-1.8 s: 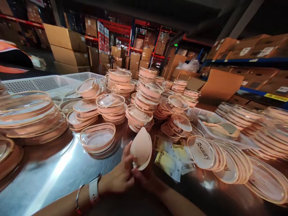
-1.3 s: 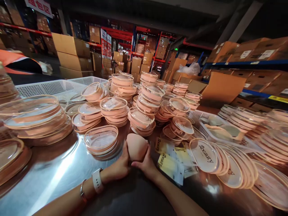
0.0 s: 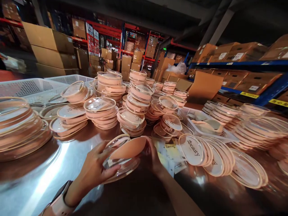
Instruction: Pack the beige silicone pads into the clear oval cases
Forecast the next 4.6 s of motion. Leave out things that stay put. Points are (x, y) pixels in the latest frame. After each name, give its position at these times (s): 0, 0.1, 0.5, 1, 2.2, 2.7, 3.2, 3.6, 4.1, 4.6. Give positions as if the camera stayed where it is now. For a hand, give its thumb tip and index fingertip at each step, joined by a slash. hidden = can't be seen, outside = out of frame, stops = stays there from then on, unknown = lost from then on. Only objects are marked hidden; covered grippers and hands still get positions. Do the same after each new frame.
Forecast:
beige silicone pad pair: (129, 149) (123, 158) (124, 159) hidden hidden hidden hidden hidden hidden hidden
clear oval case: (119, 162) (118, 165) (124, 162) (127, 158) (125, 152) (122, 153) hidden hidden hidden hidden
left hand: (118, 163)/(120, 146) (120, 164)/(120, 149) (121, 169)/(124, 150) (118, 175)/(124, 141) (114, 156)/(114, 140) (121, 163)/(134, 160) outside unknown
right hand: (137, 154)/(141, 138) (137, 156)/(136, 145) (139, 152)/(130, 150) (140, 149)/(134, 150) (147, 147)/(150, 158) (131, 179)/(125, 183) (114, 198)/(119, 202) (112, 201)/(119, 203) (114, 199)/(118, 198) (121, 176)/(119, 179)

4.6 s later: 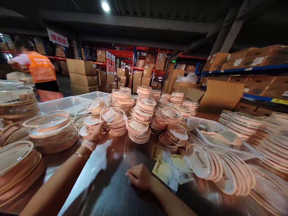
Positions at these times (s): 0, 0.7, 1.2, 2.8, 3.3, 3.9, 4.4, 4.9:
clear oval case: (113, 118) (127, 150) (130, 147) (130, 161) (97, 141) stops
beige silicone pad pair: hidden hidden hidden (131, 162) (133, 153) (119, 142) (118, 142) (120, 150)
white sachet in clear wrap: hidden hidden hidden (129, 161) (142, 152) (131, 163) (131, 177) (145, 185)
left hand: (107, 119)/(110, 122) (123, 155)/(122, 138) (122, 157)/(125, 137) (124, 143)/(124, 145) (103, 134)/(101, 132) (115, 136)/(122, 138) (116, 139)/(121, 139) (111, 135)/(124, 141)
right hand: (126, 175)/(125, 179) (138, 152)/(133, 157) (139, 152)/(138, 160) (128, 162)/(132, 156) (142, 150)/(140, 154) (137, 156)/(136, 160) (127, 170)/(129, 155) (144, 178)/(142, 169)

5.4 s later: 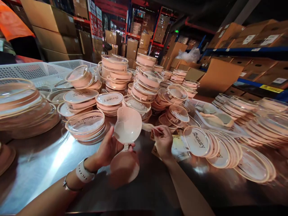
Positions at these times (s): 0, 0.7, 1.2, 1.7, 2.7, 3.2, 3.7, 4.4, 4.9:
clear oval case: (86, 126) (86, 126) (86, 126) (92, 123) (132, 148) (136, 133) (135, 135) (139, 135) outside
beige silicone pad pair: (126, 144) (124, 149) (139, 136) (148, 131) hidden hidden hidden hidden hidden
yellow beauty label packet: (149, 128) (126, 128) hidden hidden hidden hidden hidden hidden hidden
left hand: (117, 127)/(134, 136) (126, 136)/(127, 136) (131, 154)/(136, 144) (101, 125)/(107, 123) (124, 141)/(132, 129) (127, 138)/(123, 118) (123, 137)/(124, 124) (119, 136)/(125, 134) outside
right hand: (155, 130)/(153, 129) (132, 159)/(130, 162) (145, 139)/(136, 137) (150, 136)/(144, 131) (143, 138)/(141, 142) (147, 132)/(141, 137) (153, 128)/(152, 138) (141, 150)/(138, 156) (120, 171)/(124, 173)

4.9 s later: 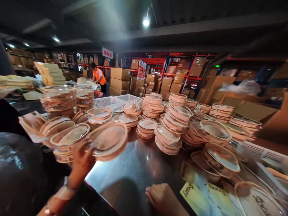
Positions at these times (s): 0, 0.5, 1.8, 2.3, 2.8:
clear oval case: (181, 113) (181, 113) (157, 164) (160, 150) (164, 154)
clear oval case: (176, 124) (176, 124) (196, 172) outside outside
right hand: (146, 191)/(149, 199) (145, 198)/(146, 205) (176, 168)/(162, 161) (179, 160)/(172, 159) (164, 168)/(159, 178)

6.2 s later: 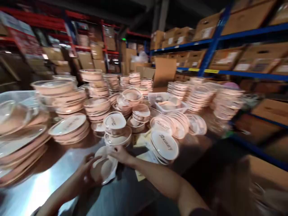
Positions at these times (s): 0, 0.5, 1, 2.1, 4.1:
beige silicone pad pair: (104, 166) (97, 164) (97, 171) (90, 173) (103, 152)
left hand: (94, 176)/(99, 159) (90, 163)/(93, 150) (88, 159)/(87, 148) (85, 154)/(96, 159) (100, 160)/(102, 149)
right hand: (106, 152)/(111, 155) (110, 164)/(102, 146) (103, 154)/(105, 161) unknown

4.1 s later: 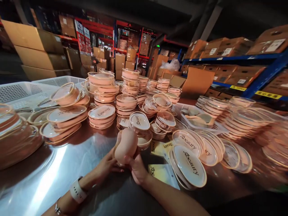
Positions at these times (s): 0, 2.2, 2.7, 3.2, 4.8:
clear oval case: hidden hidden (121, 169) (116, 153) (67, 168)
beige silicone pad pair: (126, 146) (130, 141) (127, 159) hidden hidden
right hand: (126, 157)/(130, 143) (134, 148)/(131, 141) (133, 164)/(125, 154) (132, 152)/(132, 153) (112, 192)/(115, 194)

